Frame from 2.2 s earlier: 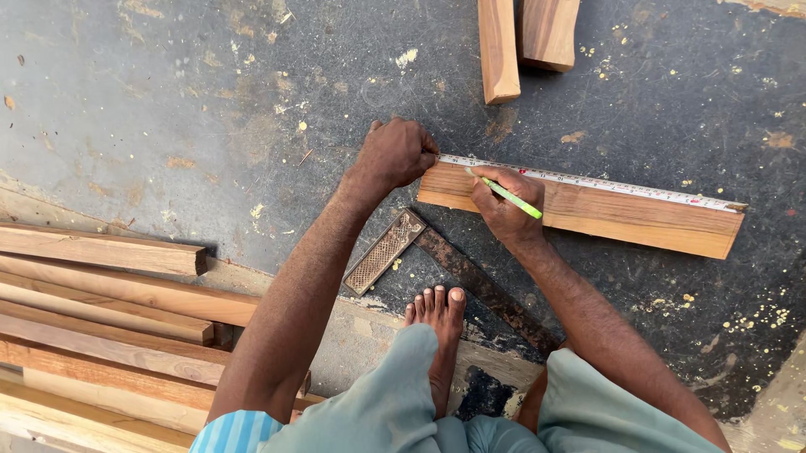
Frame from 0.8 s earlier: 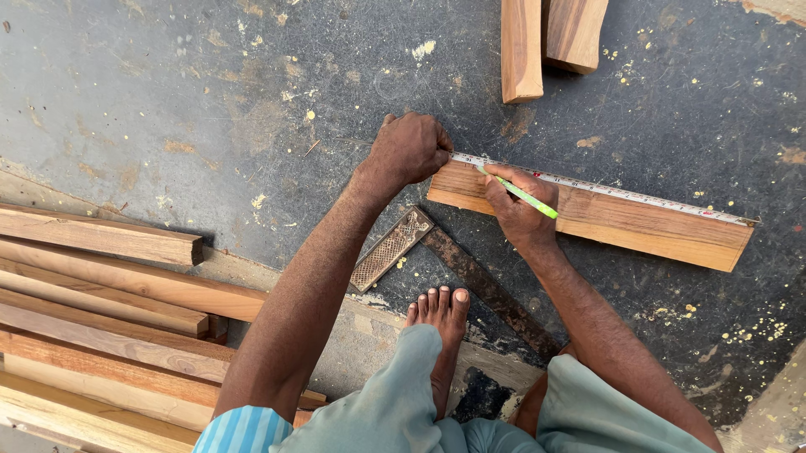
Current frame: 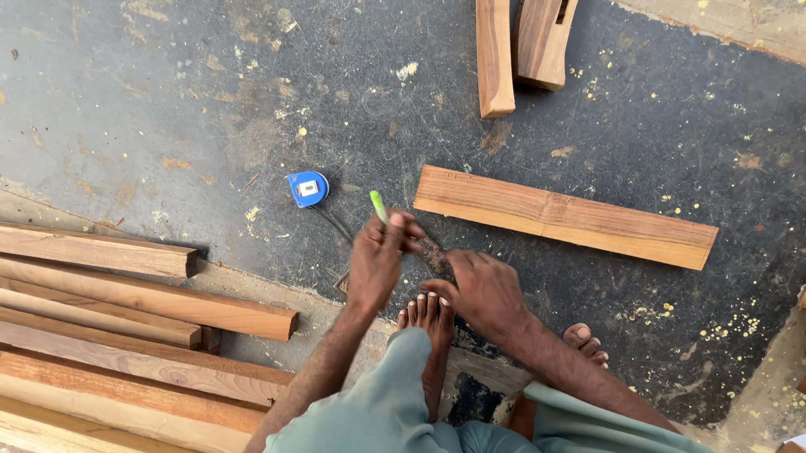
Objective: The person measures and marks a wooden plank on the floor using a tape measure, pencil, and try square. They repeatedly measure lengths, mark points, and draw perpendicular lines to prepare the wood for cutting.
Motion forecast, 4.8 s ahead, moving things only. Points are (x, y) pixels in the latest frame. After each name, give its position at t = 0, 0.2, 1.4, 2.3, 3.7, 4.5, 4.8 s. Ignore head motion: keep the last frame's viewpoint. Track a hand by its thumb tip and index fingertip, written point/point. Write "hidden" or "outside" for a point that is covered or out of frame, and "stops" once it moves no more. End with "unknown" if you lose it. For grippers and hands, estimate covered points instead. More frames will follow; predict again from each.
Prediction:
flat wooden plank: (564, 218) (564, 218) (563, 221) (545, 236) (541, 233) (536, 231) (525, 202)
green pen: (380, 210) (401, 245) (429, 191) (343, 188) (400, 242) (387, 240) (446, 248)
metal try square: (431, 252) (433, 254) (466, 199) (450, 212) (446, 209) (403, 286) (406, 295)
left hand: (410, 222)/(421, 227) (405, 256)/(379, 225) (426, 211)/(427, 158) (369, 177)/(374, 174) (408, 240)/(410, 227) (414, 248)/(402, 245) (464, 257)/(455, 254)
right hand: (431, 287)/(453, 263) (468, 308)/(479, 277) (496, 183)/(505, 132) (470, 241)/(478, 174) (464, 236)/(472, 169) (514, 271)/(545, 222) (529, 237)/(544, 187)

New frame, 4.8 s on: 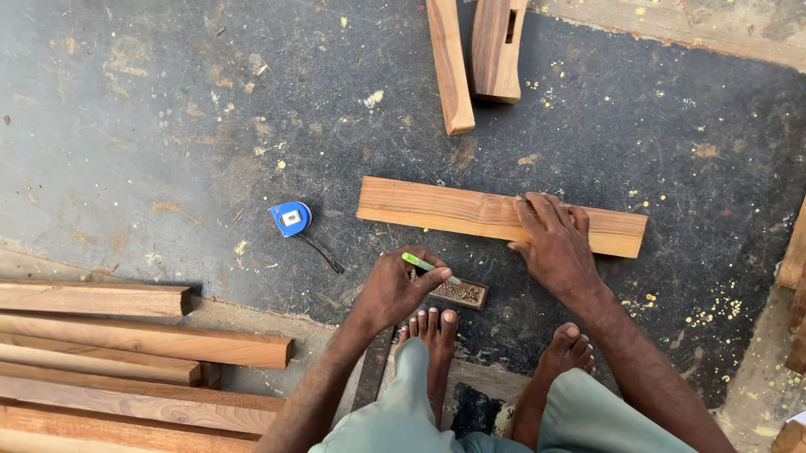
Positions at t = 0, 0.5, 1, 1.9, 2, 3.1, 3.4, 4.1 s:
blue tape measure: (291, 218) (291, 218) (479, 303) (509, 257) (500, 235) (501, 200) stops
green pen: (428, 267) (507, 306) (504, 292) (604, 255) (631, 245) (626, 227) stops
metal try square: (393, 315) (395, 289) stops
left hand: (445, 274)/(437, 272) (316, 241)/(283, 203) (466, 293)/(469, 279) (505, 266)/(507, 239) (498, 236)/(496, 228) (504, 202)/(494, 198) stops
right hand: (509, 250)/(518, 201) (499, 315)/(494, 319) (492, 303)/(478, 286) (575, 274)/(569, 263) (601, 260)/(596, 253) (601, 232)/(601, 222) stops

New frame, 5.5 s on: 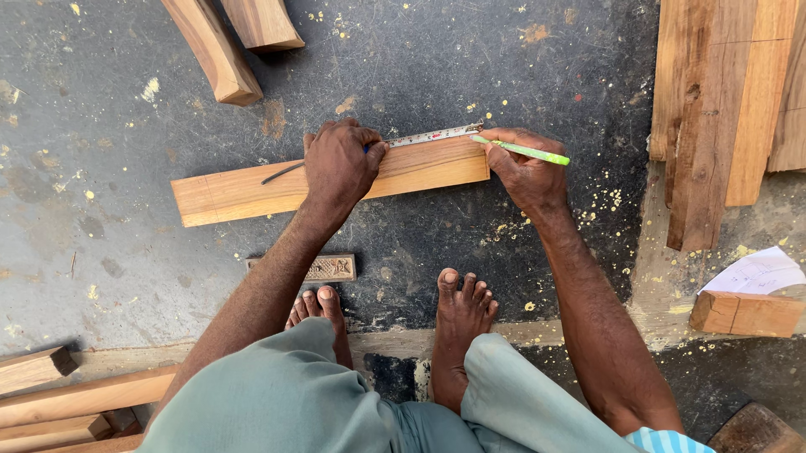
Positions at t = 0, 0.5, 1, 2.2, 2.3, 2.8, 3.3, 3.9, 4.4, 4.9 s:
blue tape measure: (360, 150) (361, 149) (360, 148) (169, 347) stops
green pen: (523, 151) (518, 149) (520, 146) (464, 244) (430, 276) (473, 247) (471, 188) (476, 187) (475, 188) (500, 114)
metal try square: (292, 273) (292, 273) (292, 273) (286, 289) (291, 276) (452, 129) (448, 92) (442, 111) stops
left hand: (384, 146)/(378, 143) (385, 144)/(378, 142) (386, 144)/(379, 143) (282, 310)/(252, 317) (292, 300)/(259, 306) (441, 164)/(414, 94) (424, 170)/(422, 64) (437, 172)/(427, 97) stops
right hand: (488, 146)/(485, 133) (486, 143)/(485, 130) (486, 142)/(485, 130) (436, 235)/(430, 224) (389, 286)/(390, 262) (449, 231)/(445, 201) (460, 188)/(471, 151) (445, 189)/(463, 158) (448, 188)/(465, 158) (482, 108)/(476, 91)

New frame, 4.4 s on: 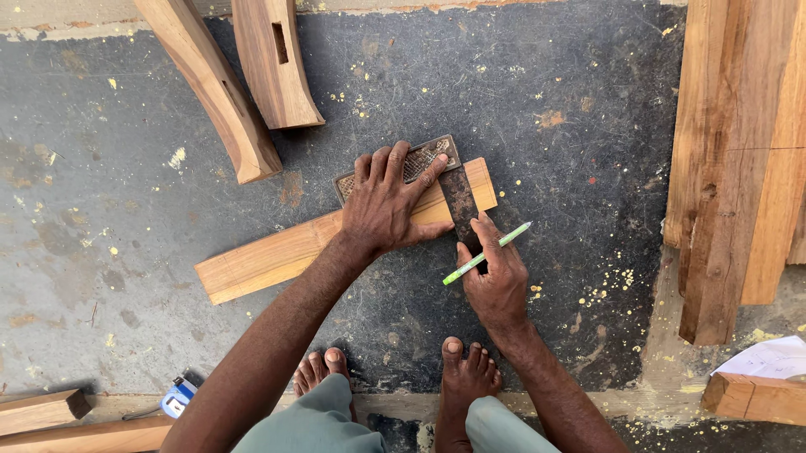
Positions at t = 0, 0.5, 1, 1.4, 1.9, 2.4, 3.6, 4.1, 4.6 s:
flat wooden plank: (348, 230) (348, 230) (348, 230) (348, 230) (357, 231) (329, 240) (322, 233) stops
green pen: (487, 253) (515, 187) (499, 146) (546, 229) (490, 194) (562, 164) (500, 182) (498, 173) (537, 215)
metal try square: (457, 194) (461, 194) (462, 195) (467, 194) (331, 211) (443, 207) (459, 216) (458, 217) (456, 222)
left hand: (451, 234)/(443, 161) (453, 232)/(446, 159) (455, 233)/(449, 160) (456, 231)/(450, 156) (285, 211)/(264, 157) (414, 228)/(419, 161) (405, 210)/(452, 171) (403, 213)/(452, 171) (417, 227)/(450, 174)
right hand: (461, 250)/(478, 223) (497, 180)/(492, 162) (487, 165)/(484, 163) (522, 229)/(522, 224) (482, 207)/(498, 168) (557, 147)/(529, 184) (483, 204)/(477, 192) (482, 197)/(479, 190) (507, 213)/(505, 187)

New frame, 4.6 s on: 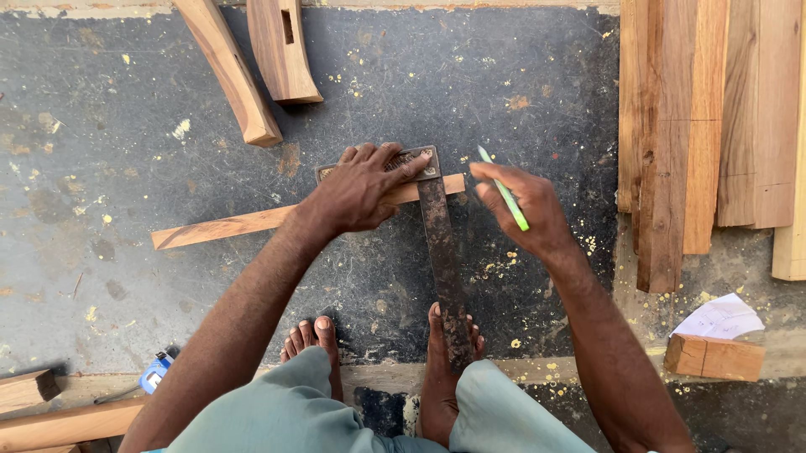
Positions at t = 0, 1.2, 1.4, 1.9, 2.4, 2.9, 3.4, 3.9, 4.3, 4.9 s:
flat wooden plank: (310, 213) (320, 210) (320, 210) (320, 210) (320, 210) (320, 210) (328, 148) (354, 195) (333, 191) (319, 198)
blue tape measure: (157, 375) (157, 375) (157, 375) (157, 375) (157, 375) (157, 375) (157, 375) (157, 375) (167, 354) (225, 294)
green pen: (504, 190) (482, 180) (482, 180) (468, 174) (484, 237) (498, 207) (483, 183) (469, 162) (483, 183) (400, 265)
metal try square: (433, 205) (423, 175) (423, 173) (426, 173) (428, 174) (439, 232) (406, 268) (366, 312) stops
left hand: (398, 209)/(427, 157) (406, 251)/(437, 205) (408, 252)/(439, 205) (409, 252)/(441, 206) (408, 249)/(440, 207) (385, 224)/(397, 192) (340, 150)/(344, 122) (344, 270)/(342, 257) (203, 337)/(176, 319) (254, 291)/(262, 263)
right hand: (478, 189)/(475, 166) (466, 195)/(459, 186) (467, 195)/(460, 186) (458, 191)/(455, 183) (465, 232)/(459, 215) (447, 237)/(461, 172) (421, 226)/(455, 137) (454, 206)/(448, 145) (453, 181)/(467, 172) (383, 283)/(388, 286)

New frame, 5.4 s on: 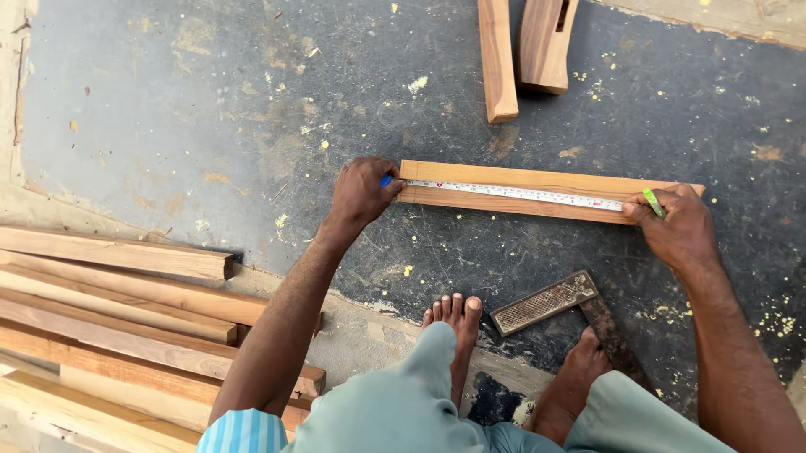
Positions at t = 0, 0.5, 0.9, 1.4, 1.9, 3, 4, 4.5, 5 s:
blue tape measure: (384, 181) (384, 177) (384, 176) (380, 176) (383, 175) (385, 178) (383, 178) (391, 245) (418, 198)
green pen: (654, 204) (658, 201) (662, 197) (674, 193) (696, 193) (699, 210) (692, 215) (584, 288) (678, 215)
left hand: (401, 184)/(393, 179) (406, 183)/(396, 178) (406, 180)/(396, 177) (404, 181)/(393, 180) (407, 181)/(398, 177) (408, 185)/(394, 178) (398, 185)/(388, 182) (403, 251)/(396, 246) (429, 194)/(423, 189)
right hand: (624, 208)/(635, 199) (625, 207)/(637, 202) (625, 205)/(637, 201) (641, 205)/(652, 201) (662, 204)/(668, 204) (666, 200)/(671, 196) (663, 213)/(674, 202) (561, 288)/(561, 277) (648, 218)/(647, 209)

